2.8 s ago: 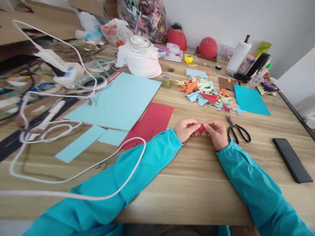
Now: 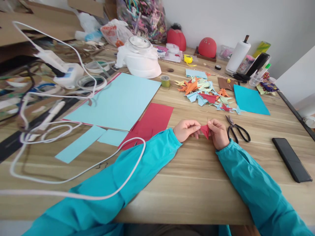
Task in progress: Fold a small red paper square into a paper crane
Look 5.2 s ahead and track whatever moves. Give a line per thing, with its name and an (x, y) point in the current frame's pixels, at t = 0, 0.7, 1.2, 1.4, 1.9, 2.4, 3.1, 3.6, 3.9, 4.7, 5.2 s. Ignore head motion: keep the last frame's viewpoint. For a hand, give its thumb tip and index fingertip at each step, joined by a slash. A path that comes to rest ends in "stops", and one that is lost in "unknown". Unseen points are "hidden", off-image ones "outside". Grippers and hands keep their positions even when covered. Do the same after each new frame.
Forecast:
small red folded origami paper: (205, 130) (200, 131) (203, 130) (204, 132) (203, 134) (204, 132) (204, 130) (204, 130) (203, 128) (203, 131) (198, 128)
left hand: (204, 127)/(201, 131) (202, 124)/(199, 127) (204, 133)/(203, 123) (204, 128)/(202, 125) (204, 130)/(200, 129) (203, 126)/(199, 133) (204, 126)/(202, 124) (204, 131)/(202, 126) (203, 130)/(203, 125) (202, 131)/(201, 129) (198, 126)/(199, 125)
right hand: (207, 122)/(209, 129) (202, 127)/(203, 125) (205, 123)/(205, 128) (205, 123)/(204, 127) (203, 125)/(202, 128) (205, 124)/(204, 126) (206, 123)/(203, 124) (206, 122)/(203, 123) (206, 124)/(203, 120) (206, 125)/(203, 125) (201, 127)/(204, 129)

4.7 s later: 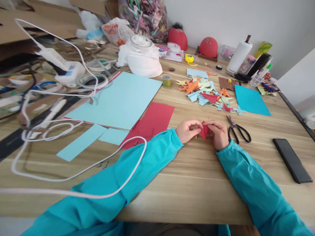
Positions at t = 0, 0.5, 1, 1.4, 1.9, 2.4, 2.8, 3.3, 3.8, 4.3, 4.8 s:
right hand: (207, 125)/(204, 125) (202, 126)/(205, 128) (203, 131)/(201, 132) (206, 130)/(203, 131) (207, 129)/(204, 130) (204, 129)/(203, 127) (204, 127)/(203, 127) stops

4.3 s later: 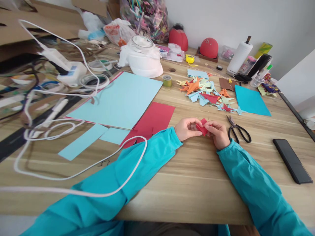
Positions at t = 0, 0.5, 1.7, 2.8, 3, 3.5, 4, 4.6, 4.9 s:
small red folded origami paper: (203, 127) (203, 127) (202, 125) (201, 128) (201, 129) (200, 132) (198, 136) stops
left hand: (204, 136)/(202, 127) (204, 135)/(202, 127) (202, 127)/(199, 124) (202, 127)/(201, 123) (201, 126)/(201, 124) (201, 126)/(202, 125) (203, 127)/(204, 129) (202, 124)/(204, 124) (204, 128)/(204, 124)
right hand: (205, 126)/(204, 127) (205, 126)/(204, 127) (204, 127)/(202, 122) (202, 129)/(200, 127) (202, 128)/(203, 125) (201, 127)/(201, 127) (199, 131)/(201, 134) stops

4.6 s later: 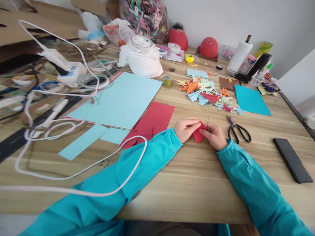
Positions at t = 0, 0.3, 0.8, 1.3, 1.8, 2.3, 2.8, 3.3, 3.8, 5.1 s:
small red folded origami paper: (199, 133) (199, 134) (199, 132) (204, 126) (204, 127) (204, 128) (204, 129) (204, 129) (203, 130) (199, 139)
left hand: (201, 124)/(204, 124) (204, 127)/(204, 124) (203, 126)/(202, 123) (199, 118)/(202, 119) (201, 120)/(204, 124) (203, 121)/(202, 128) (203, 123)/(204, 126) (202, 122)/(202, 128) (202, 126)/(202, 126) (207, 129)/(203, 134)
right hand: (199, 130)/(200, 131) (199, 130)/(201, 132) (199, 129)/(202, 132) (205, 123)/(205, 124) (204, 124)/(203, 124) (203, 125)/(202, 124) (204, 125)/(203, 125) (202, 126)/(202, 125) (202, 126)/(204, 125) (196, 136)/(198, 136)

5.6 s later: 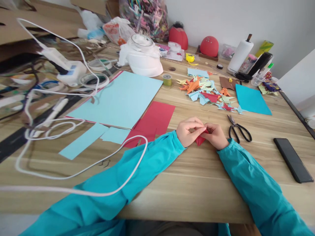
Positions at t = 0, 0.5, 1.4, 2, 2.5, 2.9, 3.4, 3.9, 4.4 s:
small red folded origami paper: (201, 137) (204, 134) (203, 126) (200, 124) (200, 126) (200, 128) (203, 134) (204, 135) (203, 132)
left hand: (207, 128)/(206, 129) (204, 127)/(205, 127) (201, 123)/(200, 122) (200, 120)/(197, 119) (202, 122)/(199, 121) (203, 126)/(201, 122) (202, 128)/(206, 125) (202, 129)/(204, 130) (198, 122)/(196, 122)
right hand: (197, 134)/(201, 134) (201, 129)/(204, 130) (211, 120)/(204, 123) (206, 123)/(202, 126) (202, 125)/(201, 127) (202, 126)/(203, 128) (202, 130)/(205, 132) stops

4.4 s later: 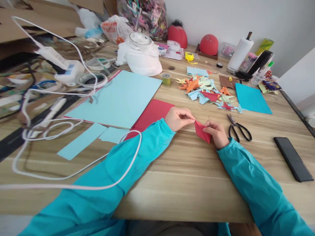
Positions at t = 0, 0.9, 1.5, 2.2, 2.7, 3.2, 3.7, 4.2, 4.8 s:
left hand: (197, 122)/(195, 122) (205, 125)/(203, 127) (201, 119)/(200, 121) (201, 117)/(201, 121) (200, 117)/(200, 127) (204, 122)/(200, 126) (203, 124)/(202, 125) stops

